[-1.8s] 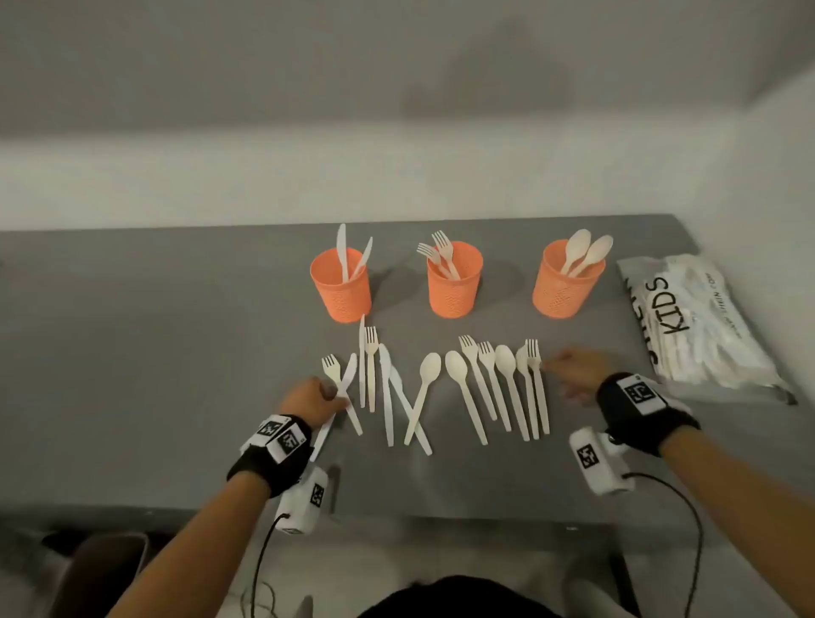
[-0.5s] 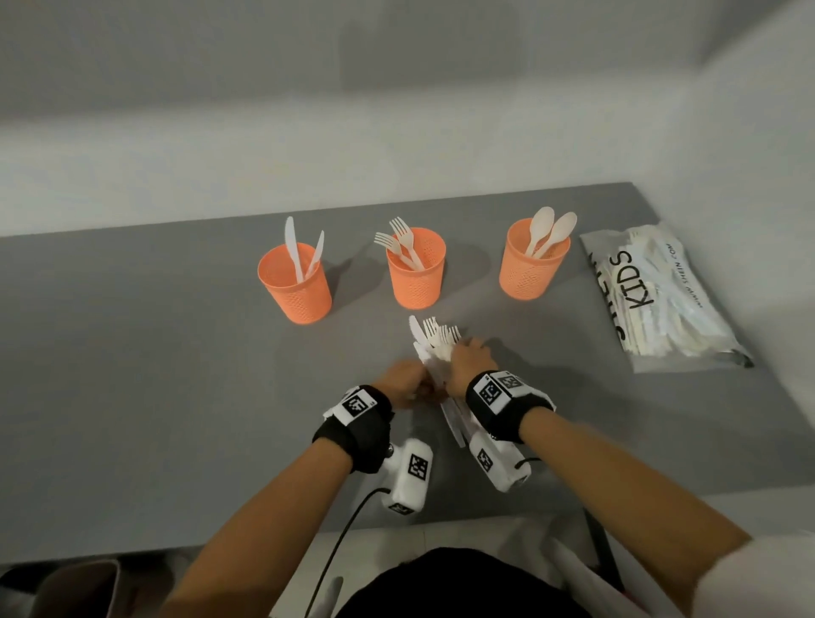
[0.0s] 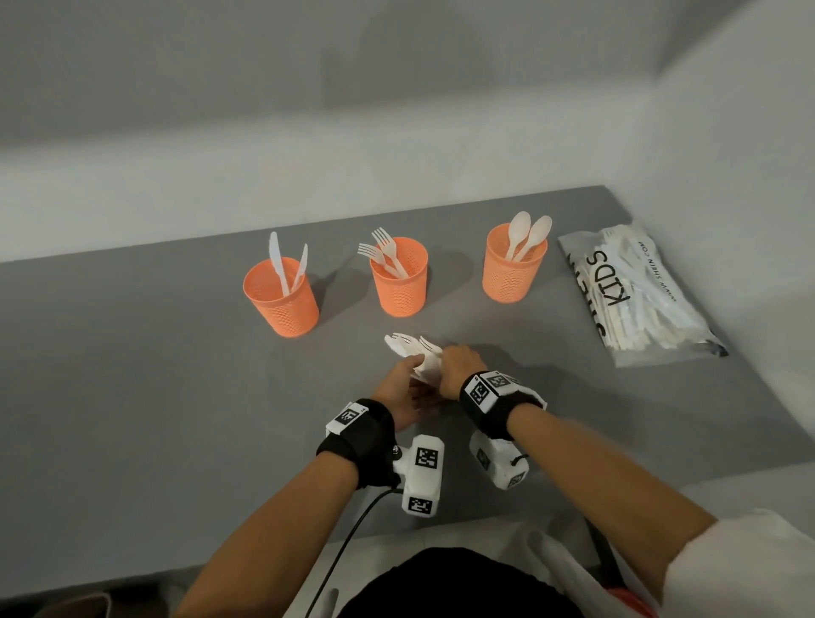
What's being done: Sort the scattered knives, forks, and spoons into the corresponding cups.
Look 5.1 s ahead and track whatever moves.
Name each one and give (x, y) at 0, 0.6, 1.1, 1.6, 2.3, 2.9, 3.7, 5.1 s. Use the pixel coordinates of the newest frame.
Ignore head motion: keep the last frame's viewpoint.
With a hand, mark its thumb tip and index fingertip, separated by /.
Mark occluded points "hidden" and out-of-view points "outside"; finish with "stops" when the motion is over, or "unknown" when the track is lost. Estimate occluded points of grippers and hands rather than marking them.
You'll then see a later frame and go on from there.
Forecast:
bunch of white plastic cutlery: (427, 361) (443, 332) (436, 292) (430, 292) (404, 306) (414, 290) (469, 288) (411, 281)
bunch of white plastic knives: hidden hidden hidden hidden hidden hidden (436, 268) (345, 243)
left hand: (428, 359)/(443, 380) (417, 333)/(436, 346) (403, 344)/(444, 362) (418, 338)/(447, 369) (389, 334)/(418, 350) (408, 326)/(428, 350) (413, 235)/(422, 246) (375, 229)/(374, 234)
right hand: (445, 384)/(448, 367) (434, 354)/(439, 337) (407, 299)/(417, 278) (402, 306)/(408, 298) (375, 314)/(366, 313) (387, 312)/(388, 307) (455, 299)/(436, 301) (383, 293)/(379, 287)

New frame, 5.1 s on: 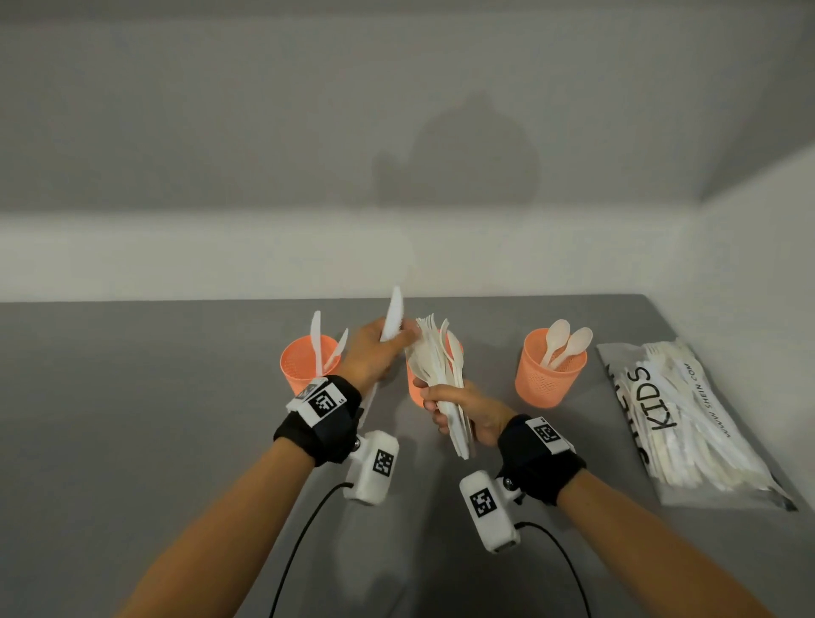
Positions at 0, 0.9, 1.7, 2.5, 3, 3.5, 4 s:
bunch of white plastic cutlery: (446, 382) (448, 383) (436, 389) (433, 375) (441, 363) (428, 372) (421, 375)
bunch of white plastic knives: (386, 338) (369, 341) (379, 320) (325, 321) (297, 311) (321, 339) (321, 339)
left hand: (417, 327)/(415, 332) (374, 317)/(388, 330) (393, 323)/(388, 338) (321, 295)/(336, 308) (307, 288)/(312, 318) (341, 301)/(331, 290) (447, 362)/(440, 363)
right hand: (417, 393)/(413, 384) (422, 375)/(416, 376) (415, 404)/(403, 393) (408, 371)/(411, 376) (416, 365)/(425, 369) (401, 371)/(417, 381) (397, 401)/(395, 406)

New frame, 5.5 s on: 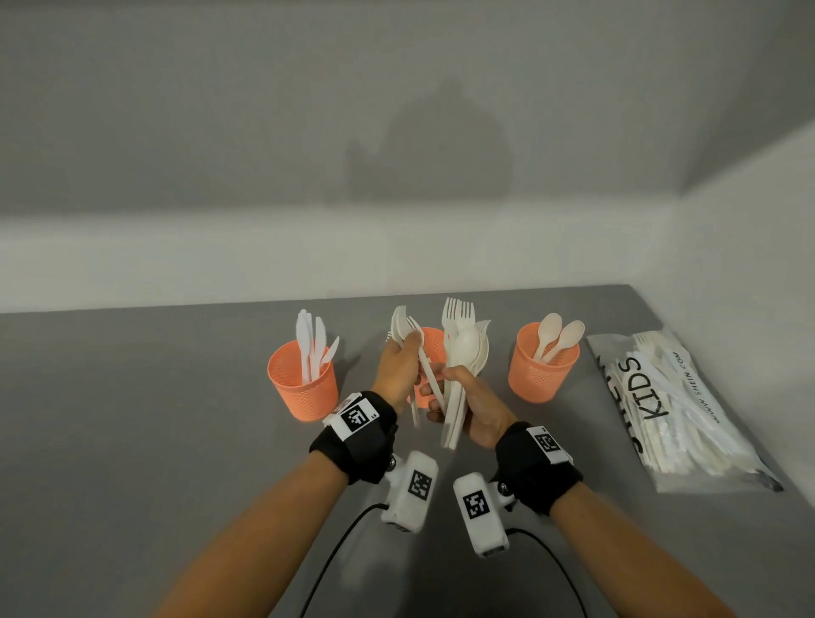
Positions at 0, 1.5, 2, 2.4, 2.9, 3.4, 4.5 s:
bunch of white plastic cutlery: (460, 370) (483, 383) (523, 403) (520, 396) (513, 392) (514, 391) (520, 403)
few white plastic forks: (410, 350) (379, 339) (423, 312) (438, 336) stops
few white plastic forks: hidden hidden hidden hidden (475, 363) (469, 346) (450, 340)
left hand: (414, 333)/(429, 352) (394, 316)/(398, 336) (436, 289)/(435, 296) (448, 318)/(440, 302) (472, 338)/(486, 351) (516, 325)/(519, 344) (465, 317)/(481, 328)
right hand: (438, 371)/(418, 375) (468, 360)/(448, 369) (491, 381)/(493, 392) (501, 391)/(482, 375) (498, 386)/(485, 383) (513, 397)/(493, 386) (519, 409)/(497, 404)

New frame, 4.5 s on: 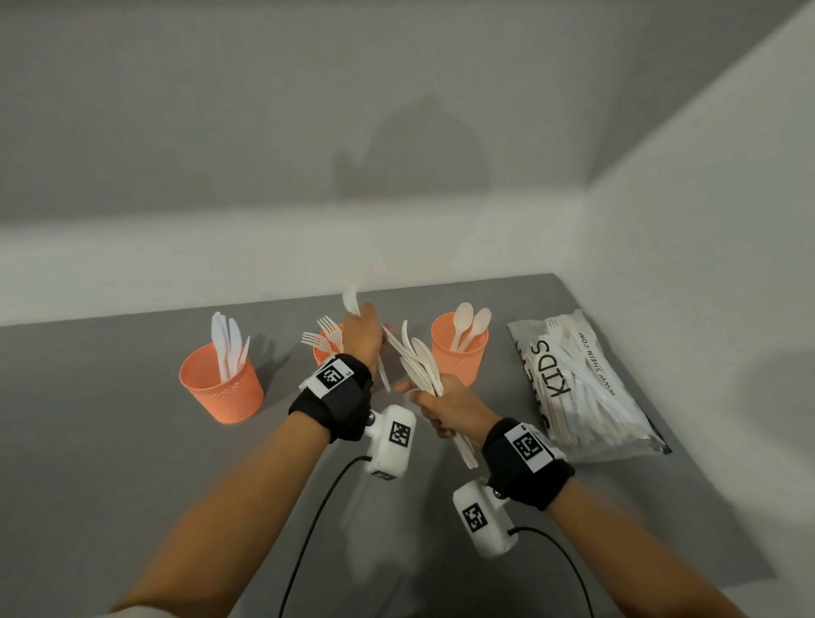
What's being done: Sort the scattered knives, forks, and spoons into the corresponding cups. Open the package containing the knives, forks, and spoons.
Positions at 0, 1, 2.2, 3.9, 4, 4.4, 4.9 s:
bunch of white plastic cutlery: (436, 390) (444, 394) (459, 329) stops
few white plastic forks: (365, 334) (327, 309) (367, 323) (339, 336) stops
left hand: (368, 310)/(380, 319) (339, 268)/(345, 288) (384, 291)/(388, 312) unknown
right hand: (417, 394)/(398, 390) (417, 373)/(399, 388) (448, 315)/(447, 320) unknown

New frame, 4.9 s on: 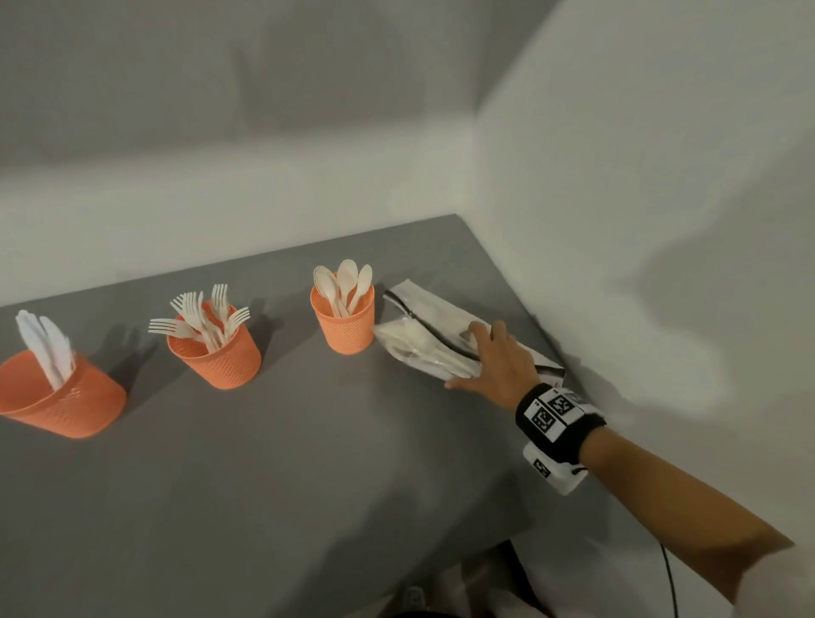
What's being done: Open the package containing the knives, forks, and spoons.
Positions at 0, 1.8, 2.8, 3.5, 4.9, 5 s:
clear zip bag of cutlery: hidden hidden (85, 468) (104, 469) (150, 513) (137, 522)

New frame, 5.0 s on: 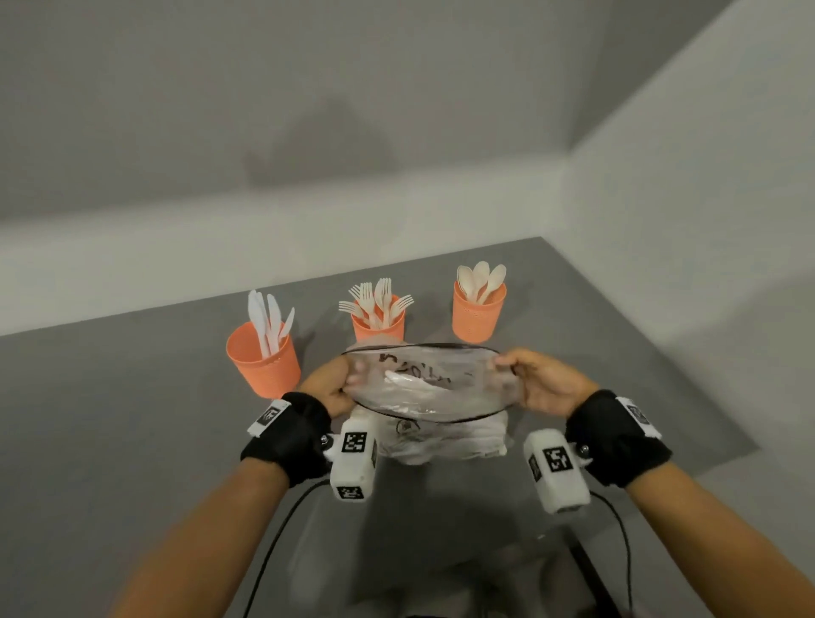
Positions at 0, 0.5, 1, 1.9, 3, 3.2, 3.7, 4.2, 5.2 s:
clear zip bag of cutlery: (430, 405) (428, 410) (436, 420) (419, 429) (410, 413) (411, 406) (413, 430) (412, 425) (417, 398)
left hand: (365, 367)/(386, 372) (351, 362)/(367, 377) (410, 400)/(389, 412) (379, 401)/(355, 404) (372, 430)/(375, 414) (357, 439)/(370, 421) (378, 460)/(360, 451) (360, 442)/(357, 420) (367, 419)/(371, 372)
right hand: (482, 362)/(480, 371) (473, 360)/(469, 361) (490, 350)/(473, 362) (461, 394)/(486, 410) (465, 407)/(446, 395) (476, 419)/(465, 412) (460, 428)/(453, 420) (464, 404)/(444, 387) (428, 414)/(414, 377)

